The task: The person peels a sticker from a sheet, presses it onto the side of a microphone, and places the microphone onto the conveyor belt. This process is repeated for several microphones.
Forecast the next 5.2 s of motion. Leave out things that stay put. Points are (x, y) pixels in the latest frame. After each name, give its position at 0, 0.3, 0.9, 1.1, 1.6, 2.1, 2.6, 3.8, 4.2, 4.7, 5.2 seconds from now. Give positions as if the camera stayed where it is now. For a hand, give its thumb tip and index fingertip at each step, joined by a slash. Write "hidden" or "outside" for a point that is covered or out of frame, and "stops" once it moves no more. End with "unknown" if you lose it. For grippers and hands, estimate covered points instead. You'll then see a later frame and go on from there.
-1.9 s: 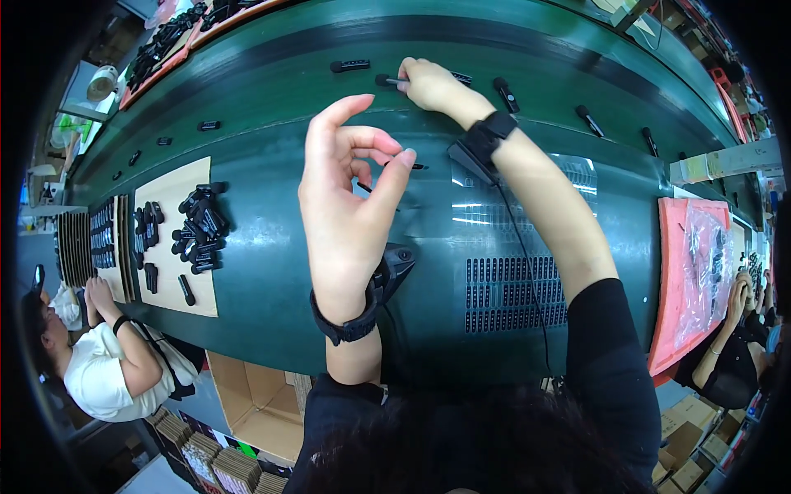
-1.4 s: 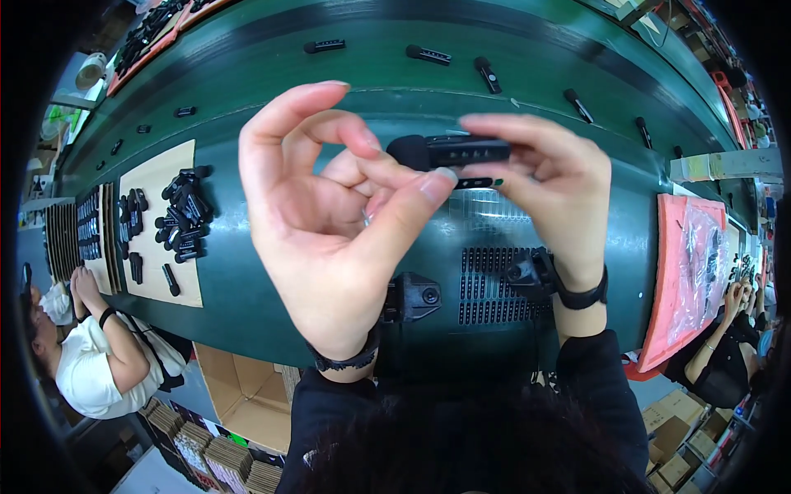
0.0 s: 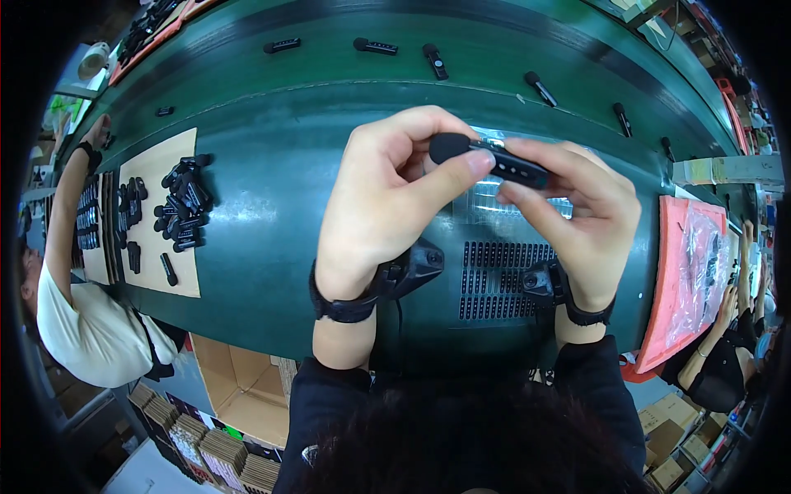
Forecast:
black microphone: (488, 161) (445, 118) (341, 62) (309, 50) stops
black microphone: (435, 61) (435, 61) (435, 61) (384, 37) (433, 87) (482, 183) (497, 185) (444, 47) (467, 49) stops
black microphone: (540, 88) (540, 88) (540, 88) (540, 88) (540, 88) (540, 88) (540, 88) (540, 88) (377, 47) (597, 160) (589, 166)
black sticker strip: hidden hidden (331, 130) (353, 123) (422, 162) (498, 189) (507, 193) hidden hidden hidden hidden
left hand: (487, 164)/(478, 145) (448, 123)/(434, 115) (368, 100)/(353, 84) (381, 111)/(372, 81) (378, 171)/(327, 136) (456, 188)/(418, 147) (471, 174)/(445, 139) (325, 81)/(293, 62) (394, 105)/(389, 94) (571, 220)/(574, 209) (607, 248)/(606, 246)
right hand: (516, 187)/(513, 144) (484, 122)/(469, 97) (409, 45)/(424, 31) (375, 63)/(400, 48) (463, 107)/(447, 76) (477, 203)/(487, 155) (488, 202)/(496, 157) (459, 51)/(460, 43) (353, 72)/(374, 52) (577, 142)/(564, 131) (583, 154)/(570, 141)

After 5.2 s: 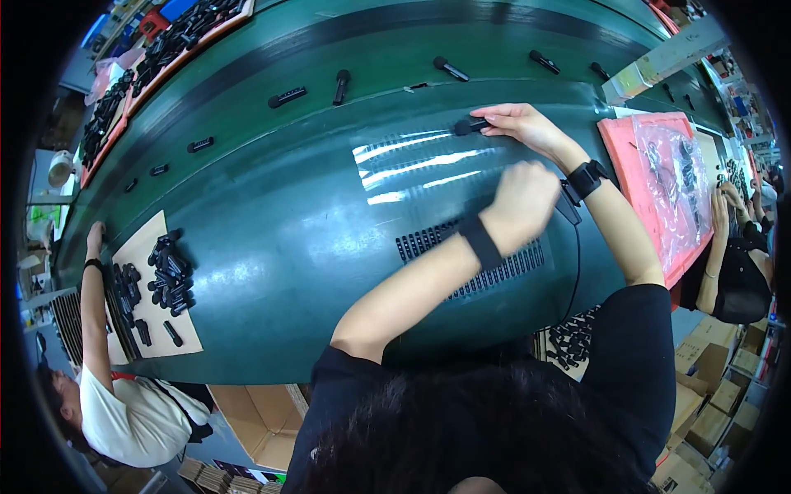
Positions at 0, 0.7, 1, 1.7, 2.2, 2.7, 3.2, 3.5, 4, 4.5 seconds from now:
black microphone: (475, 125) (347, 170) (358, 171) (362, 174) (348, 164) (266, 184) (369, 66) (326, 80) stops
black microphone: (341, 86) (341, 86) (341, 86) (341, 86) (341, 86) (341, 86) (245, 124) (254, 122) (298, 181) (298, 181)
black microphone: (451, 68) (451, 68) (451, 68) (451, 68) (451, 68) (451, 68) (451, 68) (298, 96) (262, 51) (349, 159)
black sticker strip: hidden (386, 182) (392, 185) (401, 184) (423, 160) hidden hidden hidden hidden hidden
black sticker strip: hidden (278, 93) (294, 90) (296, 93) (346, 87) (320, 74) (218, 104) (224, 95) (262, 113) (372, 173)
left hand: (543, 195)/(542, 193) (354, 185)/(285, 110) (356, 185)/(292, 110) (363, 183)/(292, 106) (379, 171)/(331, 99) (376, 146)/(316, 93) (250, 129)/(216, 106) (256, 135)/(220, 103) (281, 167)/(257, 148) (348, 176)/(334, 177)
right hand: (488, 116)/(474, 110) (412, 189)/(402, 134) (414, 196)/(404, 140) (416, 200)/(397, 148) (435, 176)/(431, 119) (397, 150)/(384, 118) (388, 57)/(387, 52) (320, 101)/(336, 84) (340, 74)/(342, 49) (384, 182)/(368, 143)

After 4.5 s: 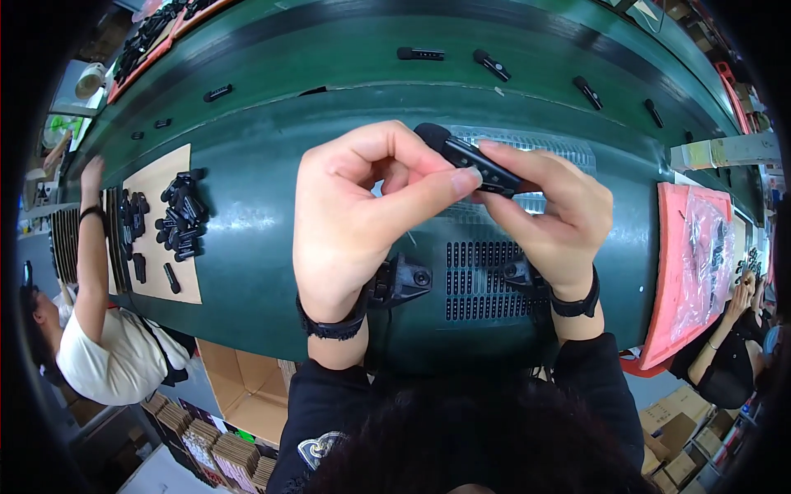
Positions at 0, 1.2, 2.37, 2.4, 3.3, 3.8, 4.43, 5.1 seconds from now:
black microphone: (470, 161) (464, 186) (465, 183) (466, 183) (511, 189) (480, 191) (508, 205) (495, 187)
black sticker strip: (492, 186) (498, 204) (527, 186) (528, 184) (538, 205) (518, 211) (536, 219) (533, 197)
left hand: (461, 179)/(445, 175) (467, 193)/(443, 192) (504, 170)/(507, 159) (502, 170)/(509, 155) (483, 184)/(477, 167) (486, 207)/(465, 155) (502, 210)/(460, 143) (496, 185)/(492, 174)
right hand: (485, 193)/(489, 148) (498, 206)/(502, 162) (512, 201)/(518, 150) (511, 201)/(519, 149) (531, 202)/(544, 157) (518, 214)/(525, 169) (527, 234)/(538, 178) (520, 207)/(521, 164)

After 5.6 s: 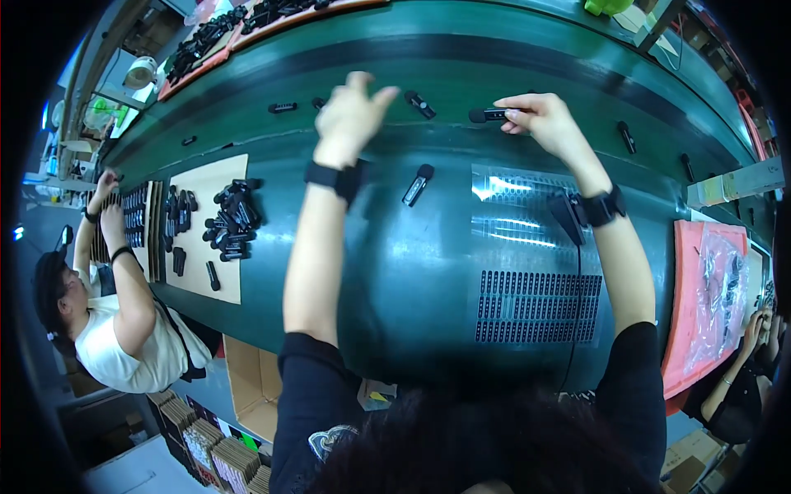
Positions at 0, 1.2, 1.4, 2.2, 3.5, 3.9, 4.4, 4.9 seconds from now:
black microphone: (494, 115) (312, 124) stops
black microphone: (420, 104) (406, 92) (416, 129) hidden (406, 169) stops
black microphone: hidden (524, 77) (571, 122) (550, 222) (542, 222) (527, 201) (432, 102) (372, 111)
black sticker strip: hidden hidden hidden (549, 242) (570, 235) (542, 201) hidden hidden
left hand: (390, 91)/(366, 83) (406, 102)/(391, 107) (411, 139)/(395, 141) (526, 248)/(491, 167) (534, 234)/(531, 226) (522, 200)/(511, 201) (422, 95)/(409, 91) (488, 103)/(480, 100)
right hand: (508, 113)/(496, 104) (520, 94)/(532, 91) (567, 137)/(574, 123) (545, 248)/(558, 223) (565, 243)/(575, 214) (553, 209)/(548, 190) (574, 177)/(581, 138) (615, 266)/(629, 228)

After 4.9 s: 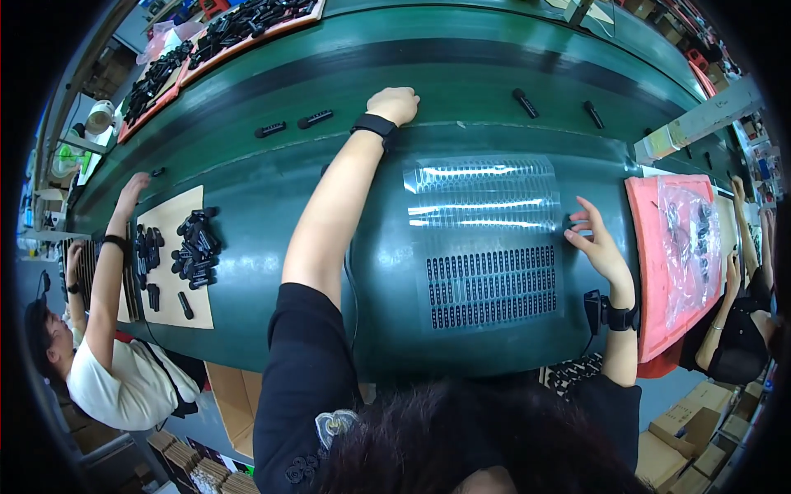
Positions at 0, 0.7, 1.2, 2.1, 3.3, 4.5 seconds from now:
sheet of black stickers: (492, 288) (486, 287) (486, 306) (469, 333) (469, 325) (497, 324)
clear plastic film: (482, 195) (485, 223) (502, 303) (477, 337) (469, 334) (501, 229)
left hand: (419, 103)/(413, 101) (431, 300)/(423, 280) (424, 296)/(412, 260) (413, 346)/(414, 347) (468, 393)/(472, 351) (365, 323)/(356, 287)
right hand: (569, 236)/(578, 198) (572, 209)/(561, 190) (562, 303)/(555, 295) (524, 330)/(520, 333) (507, 334)/(528, 321) (611, 302)/(602, 301)

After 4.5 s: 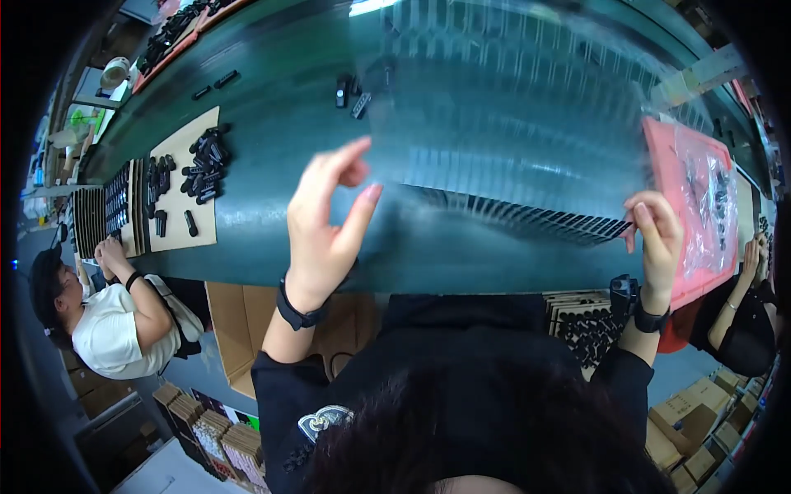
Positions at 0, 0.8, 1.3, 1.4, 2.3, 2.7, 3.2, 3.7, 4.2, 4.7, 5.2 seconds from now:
black microphone: (349, 30) (349, 30) (349, 30) (349, 30) (360, 23) (396, 55) (386, 46) (419, 55) (362, 41) (350, 26) (338, 12)
black microphone: (446, 26) (446, 26) (446, 26) (446, 26) (446, 26) (446, 26) (446, 26) (446, 26) (446, 26) (446, 26) (318, 10)
sheet of black stickers: (513, 212) (481, 173) stops
clear plastic film: (513, 99) (494, 92) (491, 90) (486, 88) (420, 52) stops
black sticker strip: hidden hidden hidden hidden (320, 50) (398, 50) (399, 47) (432, 59) hidden hidden hidden
black sticker strip: hidden hidden hidden hidden (293, 23) (370, 19) (371, 17) (402, 33) (342, 16) (236, 43) (262, 53)
black sticker strip: hidden hidden hidden hidden (282, 12) (366, 5) (370, 4) (295, 10) (236, 24) (193, 42) (180, 42)
left hand: (369, 190)/(362, 146) (447, 139)/(446, 132) (456, 145)/(455, 139) (432, 118)/(428, 108) (300, 62)/(260, 27) (373, 63)/(335, 11) (374, 65)/(340, 14) (392, 80)/(376, 27) (378, 40)/outside (232, 56)/(194, 55) (241, 60)/(190, 56)
right hand: (633, 204)/(624, 204) (487, 106)/(506, 101) (484, 113)/(503, 101) (481, 107)/(501, 95) (372, 38)/(371, 13) (418, 67)/(417, 37) (414, 66)/(411, 37) (432, 71)/(431, 37) (400, 39)/(389, 29) (366, 16)/(381, 12) (321, 16)/(335, 9)

